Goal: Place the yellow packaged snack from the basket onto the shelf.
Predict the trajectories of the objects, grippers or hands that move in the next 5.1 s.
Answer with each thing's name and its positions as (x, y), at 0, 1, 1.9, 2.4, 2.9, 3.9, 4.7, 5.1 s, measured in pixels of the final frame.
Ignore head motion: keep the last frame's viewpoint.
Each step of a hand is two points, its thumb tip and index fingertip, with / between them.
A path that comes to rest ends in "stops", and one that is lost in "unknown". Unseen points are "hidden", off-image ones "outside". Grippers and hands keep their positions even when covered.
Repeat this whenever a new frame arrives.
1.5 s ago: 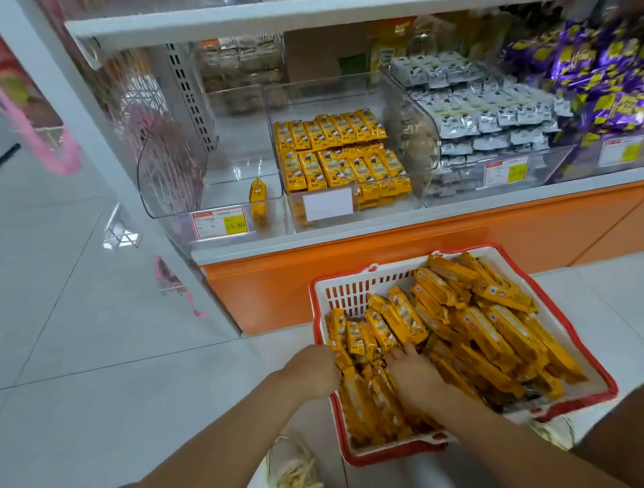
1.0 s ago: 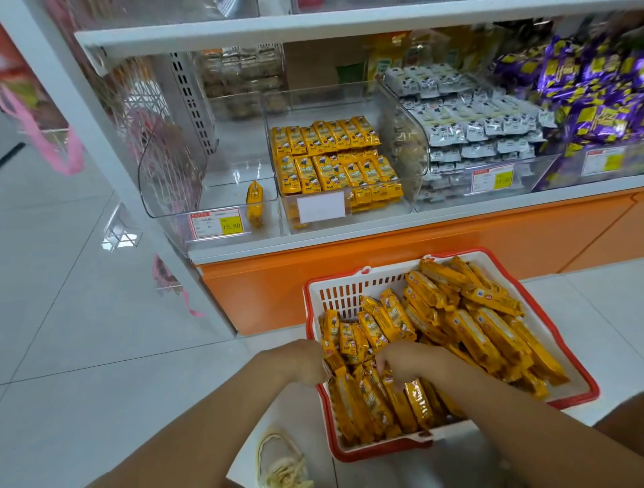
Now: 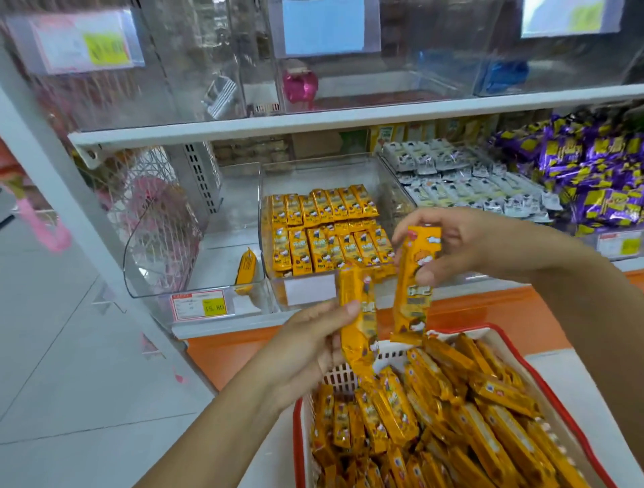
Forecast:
yellow snack pack: (357, 316) (334, 255) hidden hidden hidden hidden hidden hidden
yellow snack pack: (416, 282) (357, 244) hidden hidden hidden hidden hidden hidden
yellow snack pack: hidden hidden hidden hidden (366, 402) (377, 345) (404, 256) (389, 251)
yellow snack pack: hidden hidden hidden hidden (378, 394) (435, 352) (424, 251) (407, 245)
left hand: (366, 309)/(376, 308) (317, 250)/(335, 243) (309, 257)/(312, 263) (319, 398)/(312, 403) (299, 443)/(294, 451) (391, 369)/(397, 352) (381, 271)/(394, 272) (342, 262)/(336, 273)
right hand: (415, 285)/(391, 247) (334, 263)/(351, 232) (354, 238)/(362, 241) (375, 401)/(400, 367) (378, 418)/(383, 413) (428, 340)/(430, 340) (407, 277)/(420, 233) (373, 225)/(380, 216)

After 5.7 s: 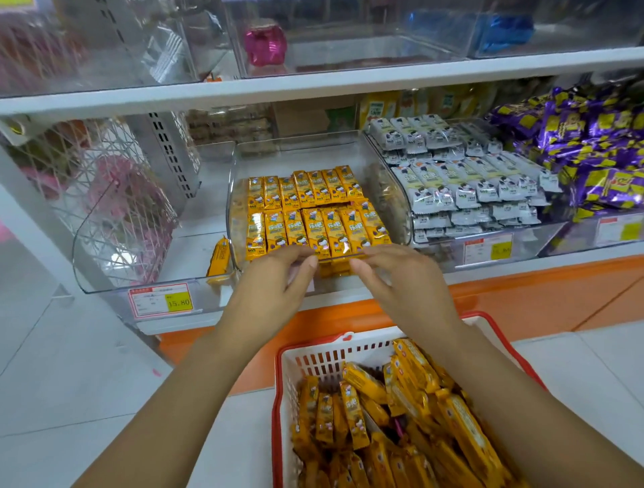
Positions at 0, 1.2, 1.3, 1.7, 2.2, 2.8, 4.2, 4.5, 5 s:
pair of yellow snack packs: hidden (366, 362) (356, 359) (364, 360) (358, 330) (289, 181) (258, 181) stops
pair of yellow snack packs: hidden hidden hidden hidden hidden hidden hidden (344, 480) (337, 422)
left hand: (315, 253)/(319, 249) (329, 398)/(302, 421) (354, 370)/(341, 392) (366, 355)/(381, 357) (381, 340)/(376, 326) (231, 244)/(222, 227) (277, 444)/(263, 467) (281, 442)/(273, 460) (313, 444)/(304, 458)
right hand: (353, 260)/(357, 264) (373, 363)/(372, 356) (365, 373)/(362, 350) (392, 408)/(391, 351) (361, 387)/(378, 321) (281, 183)/(303, 163) outside outside/(364, 468) (325, 442)/(351, 427)

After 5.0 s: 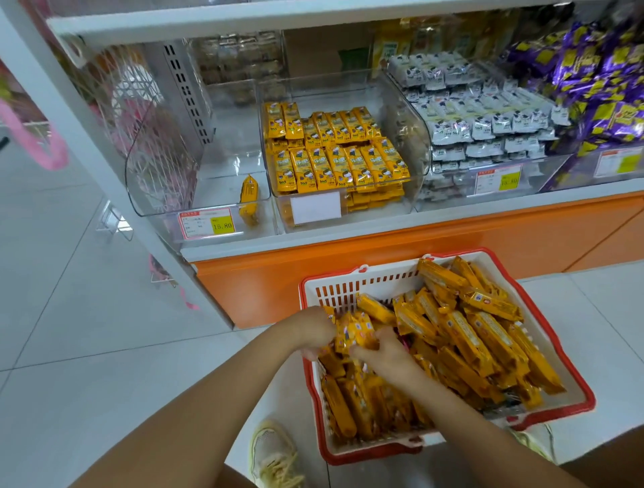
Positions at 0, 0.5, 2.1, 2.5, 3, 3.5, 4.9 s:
pair of yellow snack packs: (356, 333) (374, 255) (314, 116) stops
pair of yellow snack packs: hidden hidden hidden hidden hidden (359, 319) (390, 139)
left hand: (341, 342)/(335, 350) (384, 238)/(361, 248) (273, 159)/(268, 126) (319, 209)/(315, 238) (315, 327)/(312, 332) (314, 320)/(312, 328) (337, 125)/(334, 130)
right hand: (348, 346)/(368, 337) (394, 258)/(386, 248) (316, 110)/(317, 109) (357, 226)/(376, 244) (365, 322)/(379, 290) (356, 324)/(368, 330) (372, 155)/(384, 124)

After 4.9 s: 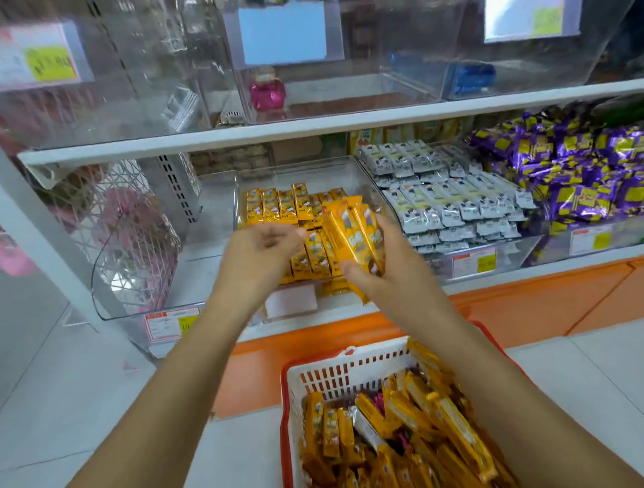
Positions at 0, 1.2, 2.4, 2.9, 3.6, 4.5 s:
pair of yellow snack packs: (355, 241) (321, 200) stops
pair of yellow snack packs: hidden hidden (315, 397) (315, 370) (280, 278) (331, 172)
left hand: (302, 229)/(301, 230) (303, 374)/(282, 394) (303, 391)/(325, 377) (308, 369)/(323, 349) (282, 272)/(292, 275) (260, 254)/(250, 222)
right hand: (338, 260)/(349, 227) (327, 380)/(343, 393) (322, 409)/(334, 384) (337, 375)/(325, 358) (267, 304)/(293, 245) (326, 164)/(335, 177)

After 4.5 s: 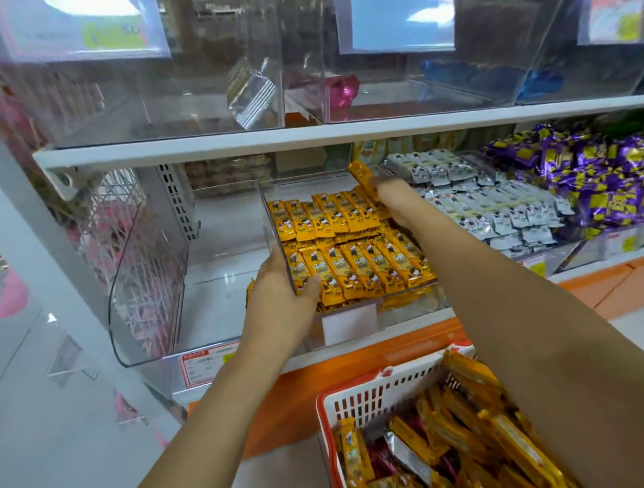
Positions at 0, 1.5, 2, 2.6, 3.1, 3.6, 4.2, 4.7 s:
pair of yellow snack packs: (366, 181) (376, 205) stops
pair of yellow snack packs: hidden hidden hidden (427, 468) (430, 408) (431, 334) (313, 258) (310, 266)
left hand: (314, 272)/(298, 236) outside/(342, 482) outside outside/(426, 459) (397, 408)/(410, 390) (420, 352)/(441, 335) (304, 286)/(295, 246) (316, 335)/(322, 310)
right hand: (363, 172)/(366, 187) outside outside outside/(412, 467) (462, 414)/(454, 376) (412, 358)/(448, 286) (316, 259)/(325, 237) (398, 285)/(399, 317)

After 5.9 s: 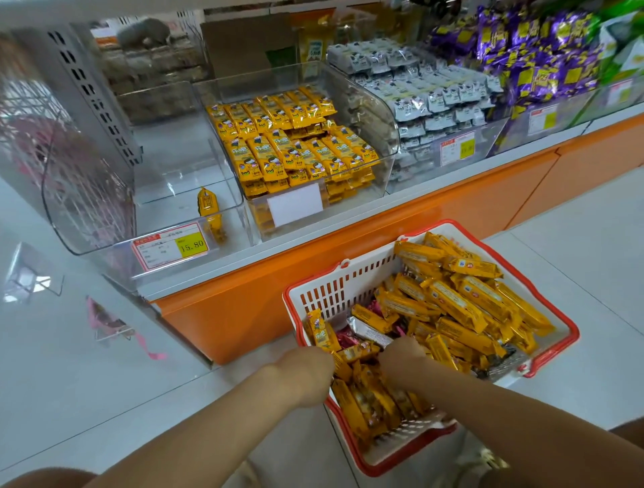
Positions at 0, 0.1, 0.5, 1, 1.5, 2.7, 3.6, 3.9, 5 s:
pair of yellow snack packs: hidden hidden (366, 316) (343, 243) (301, 179) (319, 145) stops
left hand: (316, 373)/(312, 379) (320, 375)/(312, 381) (385, 337)/(360, 303) (352, 250)/(367, 244) (317, 165)/(307, 180) (286, 204)/(294, 196) (302, 364)/(309, 356) (309, 360)/(312, 354) (360, 303)/(361, 300)
right hand: (393, 363)/(392, 358) (397, 363)/(398, 361) (345, 294)/(376, 289) (318, 180)/(335, 182) (282, 224)/(296, 154) (336, 157)/(341, 182) (336, 348)/(334, 329) (355, 363)/(358, 351) (351, 315)/(345, 314)

